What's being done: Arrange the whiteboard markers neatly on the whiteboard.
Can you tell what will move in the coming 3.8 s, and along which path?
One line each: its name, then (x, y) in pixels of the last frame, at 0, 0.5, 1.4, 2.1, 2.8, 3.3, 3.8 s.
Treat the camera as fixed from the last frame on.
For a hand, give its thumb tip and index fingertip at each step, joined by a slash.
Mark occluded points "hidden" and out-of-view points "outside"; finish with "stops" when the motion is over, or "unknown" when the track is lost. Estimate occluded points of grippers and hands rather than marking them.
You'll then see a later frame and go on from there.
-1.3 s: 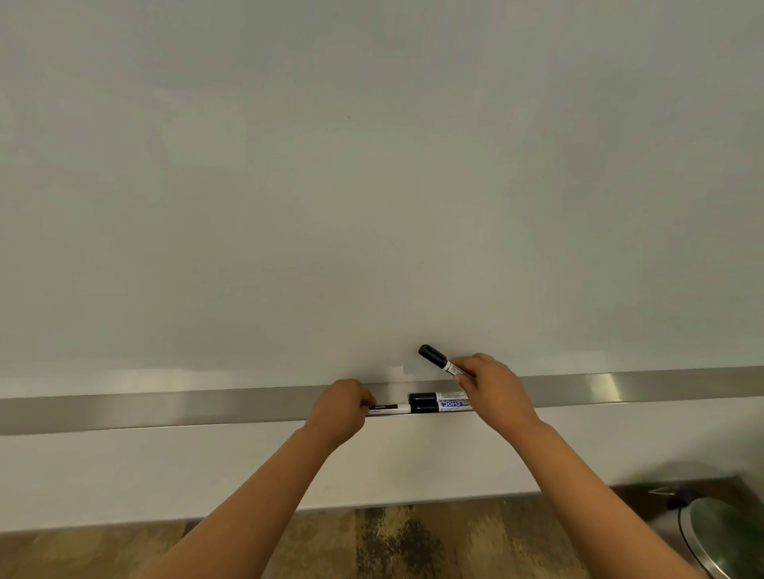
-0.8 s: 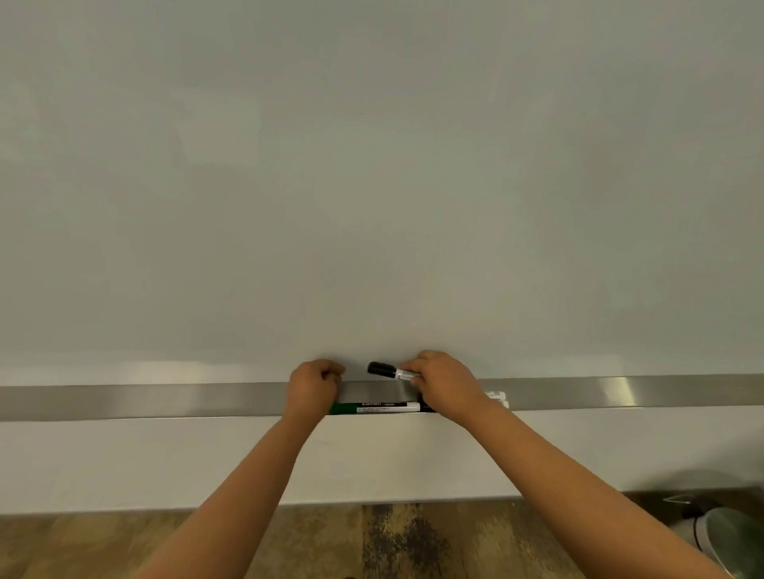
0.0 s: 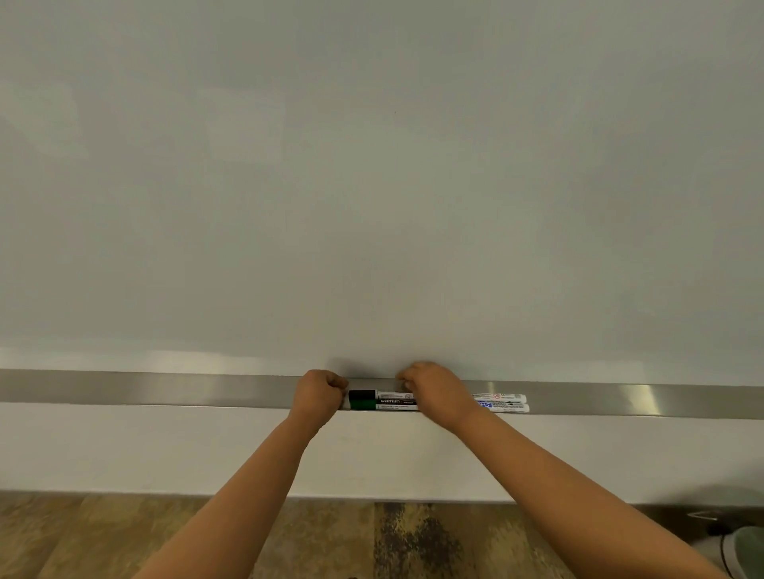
left hand: (334, 391)/(342, 385) (349, 388)/(357, 386) (350, 388)/(356, 385) (339, 391)/(349, 392) (342, 388)/(351, 391) (340, 387)/(350, 395) (330, 387)/(338, 371)
right hand: (411, 382)/(398, 375) (409, 389)/(399, 389) (418, 391)/(399, 392) (534, 397)/(531, 395) (536, 402)/(525, 394) (536, 399)/(529, 390) (537, 396)/(530, 373)

